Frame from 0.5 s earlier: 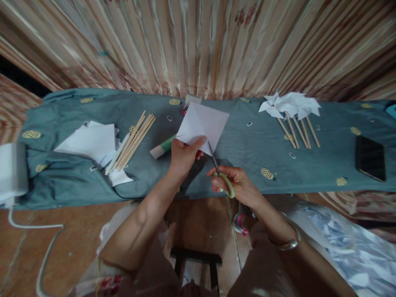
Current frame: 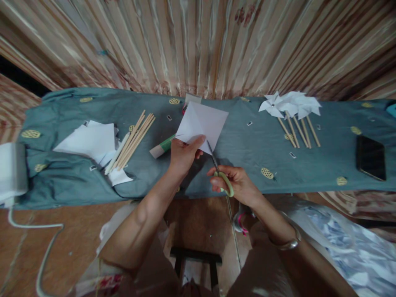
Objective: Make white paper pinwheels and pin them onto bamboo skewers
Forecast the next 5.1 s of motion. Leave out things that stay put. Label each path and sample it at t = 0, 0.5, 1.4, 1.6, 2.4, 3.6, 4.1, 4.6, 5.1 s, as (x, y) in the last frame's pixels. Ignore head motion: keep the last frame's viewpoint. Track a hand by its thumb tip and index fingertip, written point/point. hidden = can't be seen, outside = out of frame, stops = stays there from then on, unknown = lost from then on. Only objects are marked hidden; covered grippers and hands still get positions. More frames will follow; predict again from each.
white paper square: (202, 127) (204, 128) (207, 131) (208, 132) (208, 133) (195, 121) (214, 135) (225, 152) (230, 148)
green-handled scissors: (217, 168) (217, 168) (218, 166) (219, 167) (219, 166) (217, 168) (259, 141) (252, 138) (256, 140)
left hand: (207, 135)/(201, 143) (206, 141)/(203, 143) (209, 144)/(204, 146) (210, 145)/(205, 146) (210, 146)/(205, 147) (199, 135)/(194, 135) (210, 148)/(208, 143) (219, 160)/(220, 160) (221, 159)/(221, 157)
right hand: (209, 181)/(210, 179) (209, 180)/(211, 179) (209, 180)/(211, 176) (208, 180)/(211, 176) (208, 178)/(211, 176) (210, 182)/(212, 179) (247, 141)/(241, 144) (232, 148)/(237, 143) (235, 146)/(243, 142)

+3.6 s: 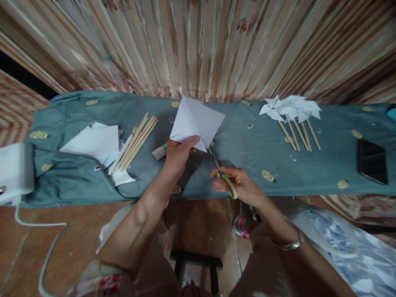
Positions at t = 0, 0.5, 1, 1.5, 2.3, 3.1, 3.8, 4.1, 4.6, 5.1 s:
white paper square: (197, 124) (215, 138) (226, 154) (231, 150) (251, 139) (207, 131) (201, 129) stops
green-handled scissors: (218, 169) (259, 143) (253, 141) (256, 143) (281, 135) (235, 151) (219, 170) stops
left hand: (201, 137)/(196, 137) (212, 150)/(210, 145) (220, 162)/(221, 162) (223, 160)/(222, 159) (221, 157)/(219, 158) (202, 132)/(203, 131) (195, 130)/(203, 129) (196, 131)/(204, 131) (195, 133)/(204, 131) (193, 134)/(201, 129)
right hand: (211, 183)/(213, 181) (247, 143)/(242, 146) (233, 150)/(238, 145) (236, 148)/(244, 144) (256, 139)/(268, 145) (232, 151)/(221, 153) (214, 182)/(212, 179) stops

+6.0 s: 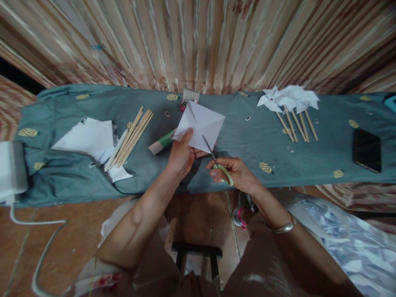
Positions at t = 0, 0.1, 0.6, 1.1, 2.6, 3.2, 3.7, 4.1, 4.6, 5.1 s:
white paper square: (200, 126) (200, 126) (201, 127) (200, 128) (207, 136) (221, 137) (215, 134) (202, 122) stops
green-handled scissors: (216, 163) (216, 163) (216, 162) (216, 162) (251, 139) (249, 137) (244, 138) (229, 148) (217, 162) (217, 161)
left hand: (193, 129)/(201, 126) (192, 129)/(201, 126) (194, 131)/(202, 127) (195, 129)/(202, 127) (200, 134)/(201, 135) (214, 139)/(218, 143) (219, 147)/(215, 146) (206, 136)/(200, 133) (202, 134)/(198, 133) (205, 134)/(200, 135)
right hand: (209, 174)/(209, 174) (208, 174)/(210, 174) (208, 172)/(210, 174) (208, 172)/(210, 174) (240, 146)/(235, 143) (231, 143)/(236, 139) (225, 143)/(229, 140) (224, 149)/(217, 153) (211, 170)/(209, 172) (212, 169)/(209, 173)

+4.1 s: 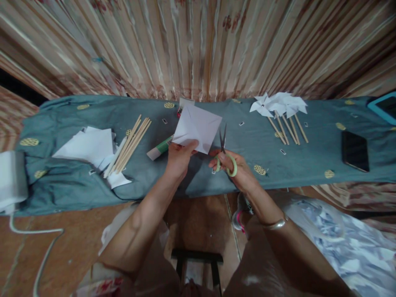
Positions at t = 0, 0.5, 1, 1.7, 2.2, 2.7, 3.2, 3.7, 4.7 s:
green-handled scissors: (223, 153) (212, 166) stops
right hand: (218, 154)/(212, 158) (206, 174)/(205, 176) (207, 173)/(205, 177) (206, 173)/(206, 177) (204, 176)/(205, 177) (203, 179)/(205, 175) (203, 177)/(205, 176) (202, 177)/(204, 174) (202, 174)/(206, 173)

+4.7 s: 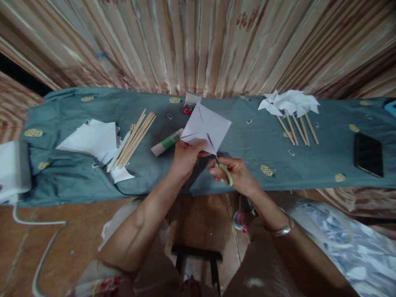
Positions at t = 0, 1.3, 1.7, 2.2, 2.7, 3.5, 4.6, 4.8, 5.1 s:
white paper square: (206, 129) (219, 146) (216, 154) stops
green-handled scissors: (218, 163) (250, 151) (256, 150) (256, 148) (258, 152) stops
left hand: (209, 142)/(206, 139) (216, 153)/(210, 145) (205, 152)/(203, 135) (217, 166)/(219, 154) (218, 170)/(219, 154) (213, 165)/(213, 152) (195, 157)/(197, 147) (173, 149)/(168, 137) (166, 147)/(164, 142)
right hand: (208, 171)/(211, 171) (248, 160)/(254, 149) (259, 157)/(261, 147) (249, 152)/(248, 147) (223, 142)/(225, 135) (223, 162)/(217, 158) (223, 163)/(218, 159) (222, 163)/(218, 159) (222, 162)/(218, 155)

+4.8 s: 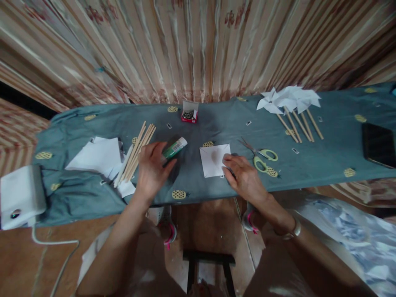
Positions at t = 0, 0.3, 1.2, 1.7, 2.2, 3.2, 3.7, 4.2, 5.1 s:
green and white glue stick: (173, 149) (173, 149) (243, 147) (243, 149) (241, 144) (228, 143) (225, 144) (224, 147) (231, 145)
white glue stick cap: (159, 160) (158, 159) (196, 163) (188, 160) (181, 157) stops
left hand: (175, 159)/(170, 147) (168, 158)/(166, 152) (206, 160)/(206, 158) (195, 154)/(199, 143) (224, 186)/(223, 166) (225, 187)/(224, 166) (225, 187)/(224, 166) (225, 187)/(224, 166) (224, 187)/(226, 168)
right hand: (225, 169)/(221, 164) (224, 167)/(220, 161) (243, 142)/(236, 146) (242, 148)/(242, 146) (229, 150)/(231, 147) (217, 153)/(223, 152) (215, 155)/(221, 154) (215, 158)/(220, 156) (220, 156)/(225, 153)

